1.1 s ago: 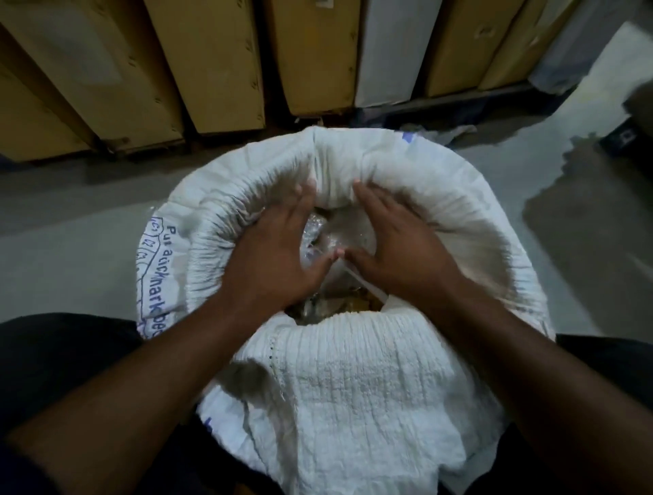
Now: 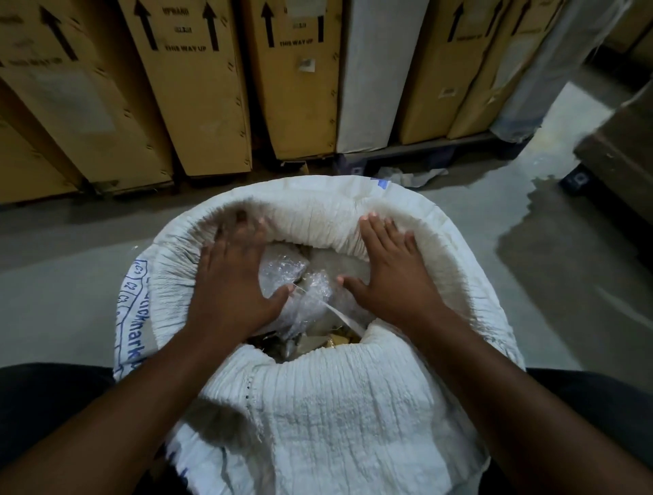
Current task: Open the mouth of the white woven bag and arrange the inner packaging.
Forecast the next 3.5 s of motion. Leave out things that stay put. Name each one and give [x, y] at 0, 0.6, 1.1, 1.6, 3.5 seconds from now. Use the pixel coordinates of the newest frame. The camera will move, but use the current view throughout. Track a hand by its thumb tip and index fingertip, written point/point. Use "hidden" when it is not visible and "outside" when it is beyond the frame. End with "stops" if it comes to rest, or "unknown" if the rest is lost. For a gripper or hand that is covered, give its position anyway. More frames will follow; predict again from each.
white woven bag: [318, 332] [310, 316] [301, 311] [312, 321] [325, 386]
left hand: [292, 284]/[259, 217] [297, 309]/[270, 238] [279, 290]/[251, 227] [277, 291]/[249, 221] [327, 445]/[313, 396]
right hand: [340, 273]/[366, 213] [334, 347]/[331, 335] [297, 469]/[285, 456] [367, 281]/[381, 229] [364, 446]/[360, 398]

